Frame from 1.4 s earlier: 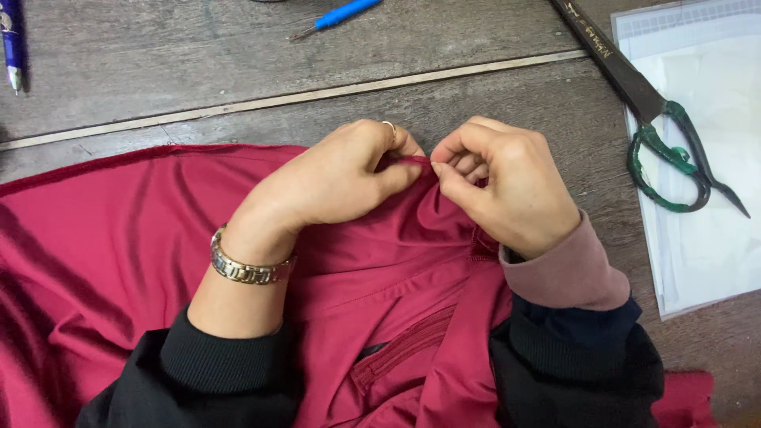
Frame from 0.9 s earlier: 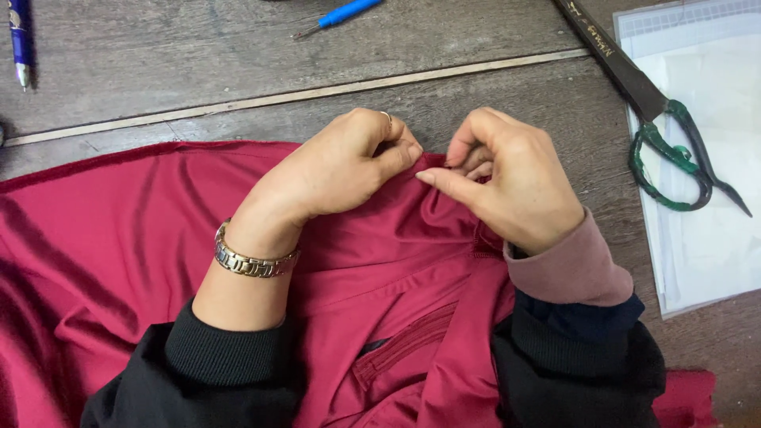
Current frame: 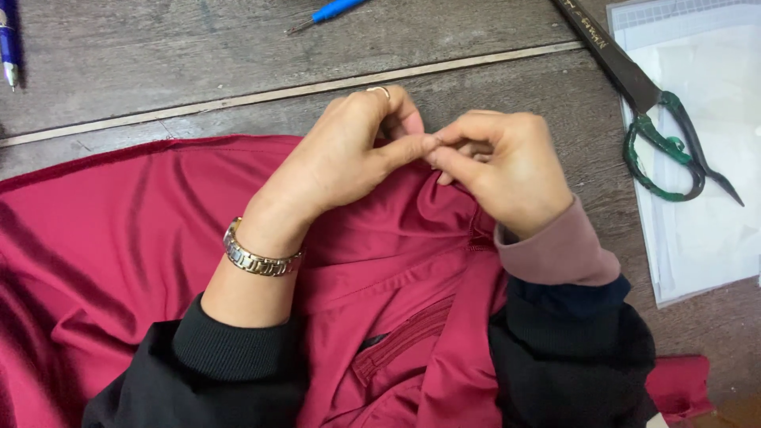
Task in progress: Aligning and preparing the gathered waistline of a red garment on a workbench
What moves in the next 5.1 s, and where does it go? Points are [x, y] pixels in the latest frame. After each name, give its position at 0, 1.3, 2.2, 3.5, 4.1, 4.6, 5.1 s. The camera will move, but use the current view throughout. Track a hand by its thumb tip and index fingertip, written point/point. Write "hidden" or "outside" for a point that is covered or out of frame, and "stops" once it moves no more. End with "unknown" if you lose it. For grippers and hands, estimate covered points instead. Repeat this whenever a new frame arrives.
left hand: [437, 144]/[413, 149] [412, 151]/[425, 141] [432, 166]/[425, 168] [398, 165]/[388, 180] [403, 166]/[388, 176] [411, 148]/[357, 168] [413, 146]/[357, 165]
right hand: [429, 156]/[427, 154] [446, 148]/[454, 151] [450, 150]/[456, 156] [445, 168]/[447, 174] [431, 181]/[432, 174] [436, 184]/[446, 164] [435, 180]/[433, 175]

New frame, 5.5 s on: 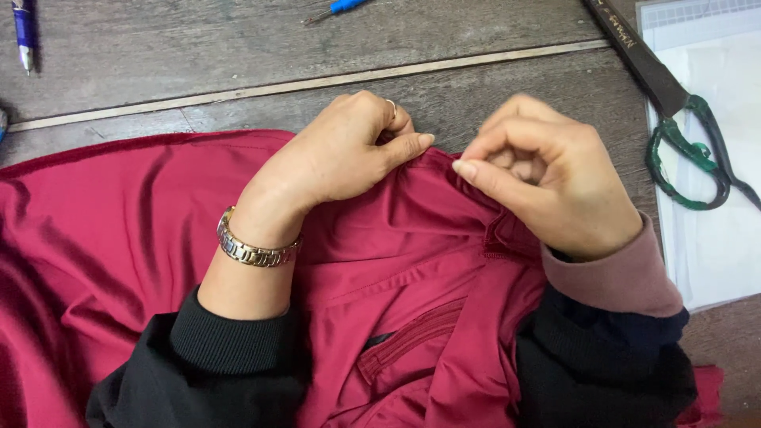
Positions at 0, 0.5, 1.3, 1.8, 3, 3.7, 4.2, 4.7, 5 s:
left hand: [432, 141]/[374, 158] [411, 146]/[361, 167] [407, 162]/[387, 169] [417, 170]/[411, 168] [408, 169]/[398, 167] [384, 164]/[408, 132] [407, 161]/[412, 157] [380, 161]/[380, 158] [409, 164]/[407, 165]
right hand: [457, 168]/[462, 169] [454, 132]/[457, 143] [447, 142]/[450, 155] [444, 145]/[447, 156] [445, 148]/[451, 159] [447, 148]/[449, 161] [450, 145]/[452, 156] [454, 141]/[458, 155] [451, 145]/[451, 158]

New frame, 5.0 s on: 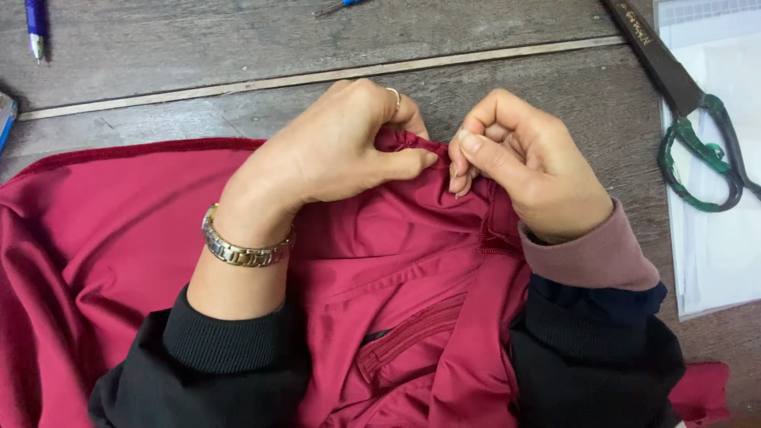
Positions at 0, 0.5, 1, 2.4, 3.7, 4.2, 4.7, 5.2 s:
left hand: [420, 158]/[417, 159] [421, 163]/[416, 168] [406, 157]/[405, 166] [427, 168]/[414, 169] [398, 151]/[396, 150] [421, 164]/[426, 154] [426, 166]/[426, 163] [426, 164]/[414, 165]
right hand: [463, 140]/[463, 153] [457, 145]/[458, 159] [457, 145]/[460, 161] [465, 147]/[467, 161] [439, 171]/[440, 175] [446, 169]/[437, 173] [444, 167]/[435, 179] [447, 164]/[442, 179]

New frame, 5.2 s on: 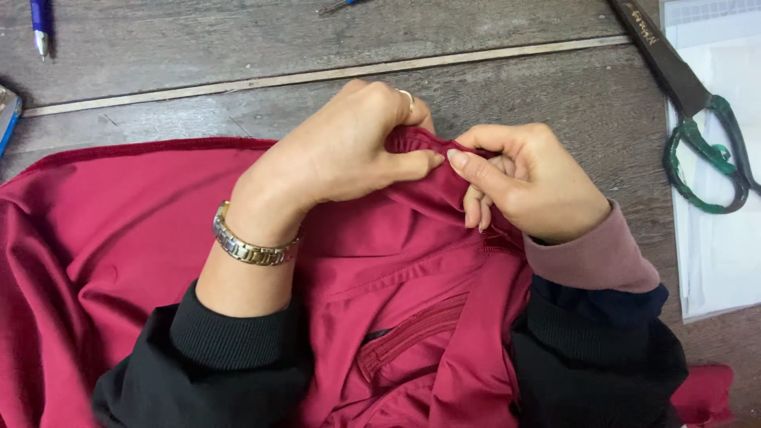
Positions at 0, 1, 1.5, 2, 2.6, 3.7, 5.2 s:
left hand: [428, 158]/[417, 159] [373, 156]/[381, 157] [428, 147]/[423, 151] [424, 153]/[424, 147] [416, 159]/[390, 157] [387, 153]/[358, 149] [398, 163]/[398, 166]
right hand: [449, 159]/[444, 174] [456, 158]/[463, 180] [453, 155]/[452, 168] stops

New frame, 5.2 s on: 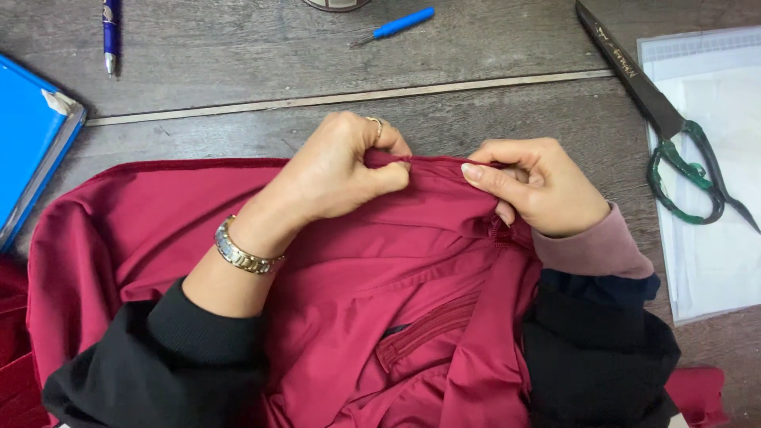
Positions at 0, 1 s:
left hand: [408, 173]/[408, 175] [389, 169]/[387, 172]

